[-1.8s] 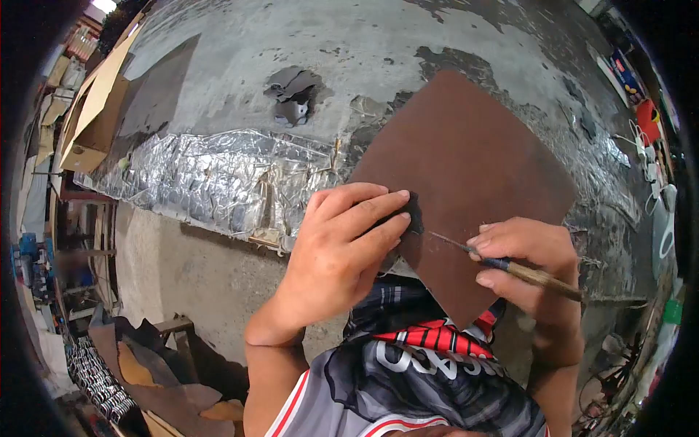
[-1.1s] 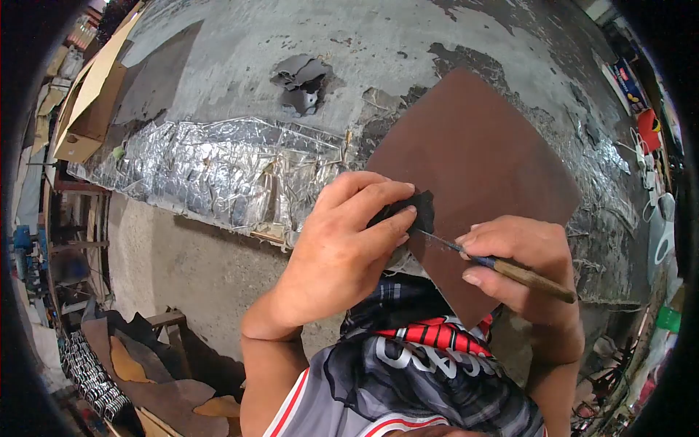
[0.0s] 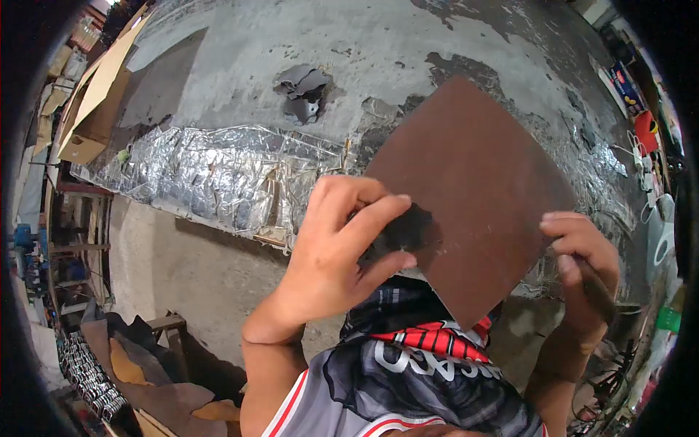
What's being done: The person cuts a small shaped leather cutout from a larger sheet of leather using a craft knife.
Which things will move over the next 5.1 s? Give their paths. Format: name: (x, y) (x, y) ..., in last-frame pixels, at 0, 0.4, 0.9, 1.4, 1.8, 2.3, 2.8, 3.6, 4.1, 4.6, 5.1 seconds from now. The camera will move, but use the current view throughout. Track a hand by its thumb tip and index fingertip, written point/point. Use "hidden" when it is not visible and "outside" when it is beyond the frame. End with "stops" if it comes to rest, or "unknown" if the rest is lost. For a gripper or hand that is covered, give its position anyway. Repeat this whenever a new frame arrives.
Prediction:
wooden-handled craft knife: (584, 271) (534, 234) (532, 230) (528, 229) (527, 230) (526, 231) (536, 225) (520, 213) (533, 268) (488, 280) (489, 283)
small black leather cutout: (406, 227) (407, 227) (408, 228) (409, 227) (404, 226) (411, 214) (414, 211) (401, 217) (396, 225) stops
left hand: (401, 260)/(404, 201) (397, 270)/(415, 188) (390, 245)/(384, 162) (387, 240)/(409, 192) (354, 226)/(387, 183) (388, 251)/(399, 224) (391, 250)/(399, 222) (385, 247)/(392, 223) (391, 262)/(402, 229) (388, 266)/(405, 233) (388, 266)/(405, 234)
right hand: (548, 259)/(554, 235) (502, 253)/(519, 192) (503, 258)/(519, 198) (505, 255)/(516, 206) (504, 253)/(517, 206) (508, 254)/(519, 210) (430, 283)/(438, 217) (531, 237)/(517, 198) (516, 284)/(557, 258) (462, 282)/(462, 250) (461, 282)/(459, 251)

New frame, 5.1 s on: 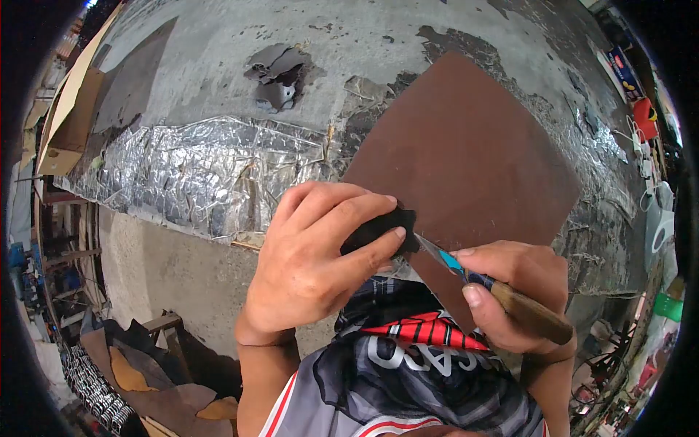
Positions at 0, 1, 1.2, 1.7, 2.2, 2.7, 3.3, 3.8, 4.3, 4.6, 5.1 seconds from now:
wooden-handled craft knife: (494, 286) (537, 261) (510, 272) (488, 293) (497, 314) (500, 212) (508, 205) (510, 203) (554, 167) (603, 167) (555, 265)
small black leather cutout: (389, 228) (379, 213) (377, 216) (327, 207) (289, 186) (506, 286) (274, 89) hidden hidden hidden hidden
small black leather cutout: hidden hidden hidden hidden hidden hidden hidden hidden (267, 56) (246, 85) (483, 234)
left hand: (381, 270)/(400, 235) (366, 253)/(379, 225) (374, 258)/(380, 226) (297, 195)/(312, 191) (270, 194)/(268, 152) (520, 279)/(544, 286) (253, 63)/(262, 22) (256, 68)/(283, 25) (248, 62)/(245, 49) (234, 60)/(237, 61) (465, 228)/(478, 209)
right hand: (465, 289)/(464, 257) (514, 275)/(515, 240) (494, 286)/(494, 257) (467, 327)/(455, 303) (525, 352)/(535, 337) (540, 323)/(566, 263) (599, 185)/(608, 155) (537, 236)/(534, 211) (579, 203)/(583, 171) (607, 180)/(616, 171) (554, 278)/(566, 265)

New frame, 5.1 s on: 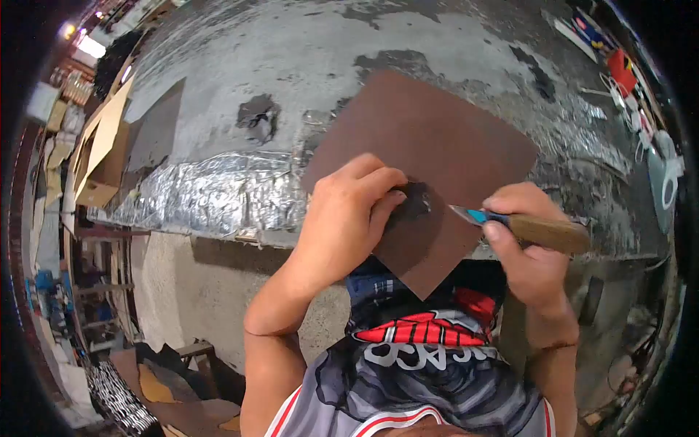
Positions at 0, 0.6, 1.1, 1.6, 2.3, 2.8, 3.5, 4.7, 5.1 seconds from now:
wooden-handled craft knife: (516, 226) (484, 270) (479, 272) (484, 270) (494, 256) (493, 260) (489, 252) (498, 247) (498, 257)
left hand: (392, 199)/(397, 181) (396, 236)/(415, 208) (399, 242)/(415, 210) (399, 250)/(414, 213) (398, 242)/(405, 213) (405, 241)/(413, 209) (407, 243)/(413, 212) (385, 230)/(400, 208) (386, 235)/(401, 209)
right hand: (485, 225)/(493, 209) (459, 251)/(469, 223) (449, 250)/(459, 223) (449, 248)/(455, 219) (459, 235)/(459, 221) (454, 241)/(455, 218) (454, 232)/(453, 216) (467, 247)/(458, 223) (462, 248)/(451, 223)

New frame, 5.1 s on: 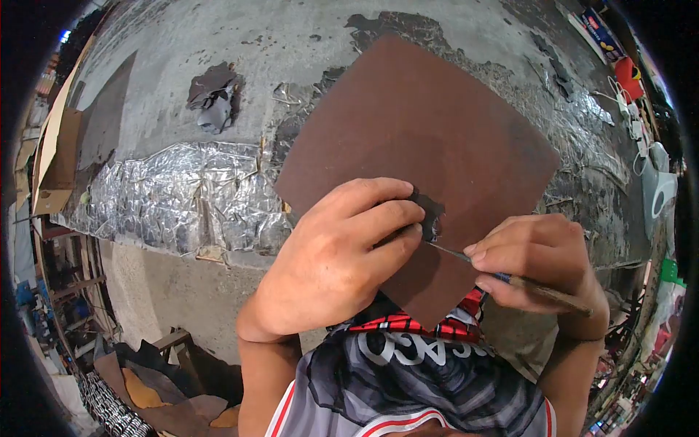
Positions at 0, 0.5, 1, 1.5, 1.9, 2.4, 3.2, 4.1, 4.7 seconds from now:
wooden-handled craft knife: (511, 280) (509, 273) (506, 277) (514, 274) (511, 293) (492, 303) (487, 302) (492, 307) (492, 306)
small black leather cutout: (426, 214) (427, 213) (425, 211) (419, 213) (409, 222) (407, 223) (412, 223) stops
left hand: (392, 263)/(413, 231) (385, 269)/(412, 232) (385, 262)/(408, 229) (381, 264)/(403, 236) (390, 257)/(415, 234) (390, 269)/(419, 235) (389, 271)/(425, 237) (388, 270)/(415, 244) (387, 271)/(414, 245)
right hand: (483, 282)/(481, 262) (476, 280)/(479, 263) (478, 280)/(476, 261) (494, 281)/(485, 259) (479, 291)/(488, 267) (463, 294)/(481, 271) (459, 288)/(472, 266) (458, 300)/(476, 273) (455, 299)/(473, 273)

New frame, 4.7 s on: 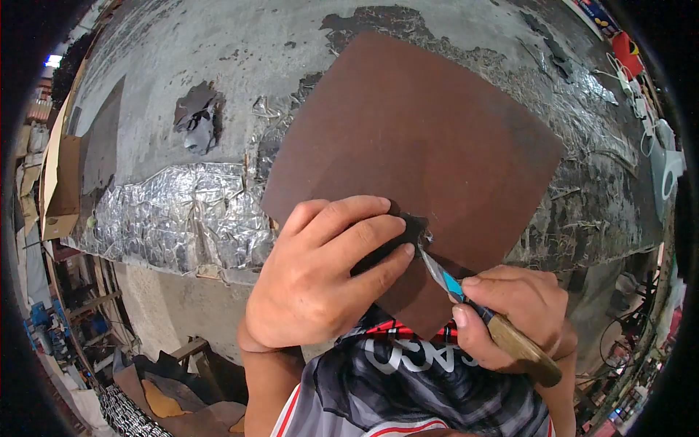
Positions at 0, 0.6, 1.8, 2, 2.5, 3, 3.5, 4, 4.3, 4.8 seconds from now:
wooden-handled craft knife: (488, 318) (500, 310) (489, 305) (491, 312) (483, 317) (484, 320) (489, 310) (501, 292) (526, 293) (523, 272)
left hand: (378, 283)/(405, 255) (380, 279)/(401, 253) (384, 276)/(398, 252) (385, 275)/(399, 250) (378, 279)/(400, 254) (377, 281)/(404, 253) (380, 283)/(405, 251) (374, 281)/(404, 251) (378, 274)/(397, 253) (379, 275)/(391, 239)
right hand: (451, 310)/(466, 285) (460, 305)/(471, 284) (454, 294)/(455, 277) (452, 297)/(464, 286) (442, 309)/(461, 284) (445, 313)/(462, 288) (450, 304)/(461, 282) (463, 284)/(471, 269) (487, 296)/(494, 275) (497, 297)/(493, 266)

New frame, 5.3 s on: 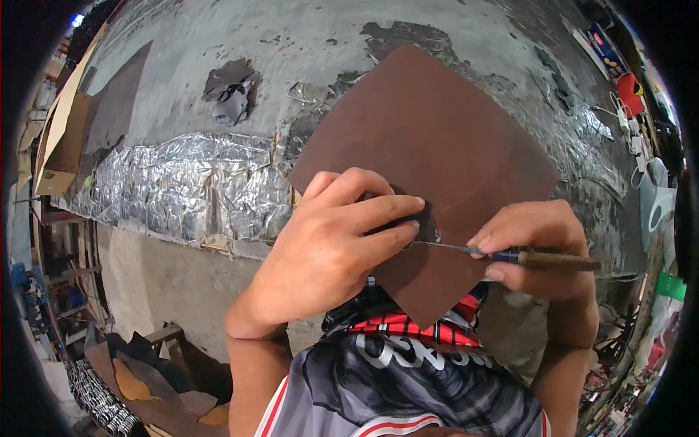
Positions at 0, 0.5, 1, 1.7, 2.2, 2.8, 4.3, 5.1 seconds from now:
wooden-handled craft knife: (511, 256) (504, 270) (502, 266) (504, 275) (504, 280) (502, 279) (495, 281) (505, 272)
left hand: (382, 250)/(408, 228) (384, 253)/(407, 229) (386, 255)/(409, 229) (390, 259)/(406, 231) (391, 259)/(407, 231) (389, 260)/(406, 232) (391, 263)/(409, 235) (385, 256)/(408, 231)
right hand: (489, 275)/(485, 251) (481, 282)/(478, 257) (476, 272)/(476, 257) (481, 279)/(480, 260) (481, 281)/(480, 262) (474, 276)/(476, 263) (457, 281)/(469, 257) (468, 273)/(478, 250)

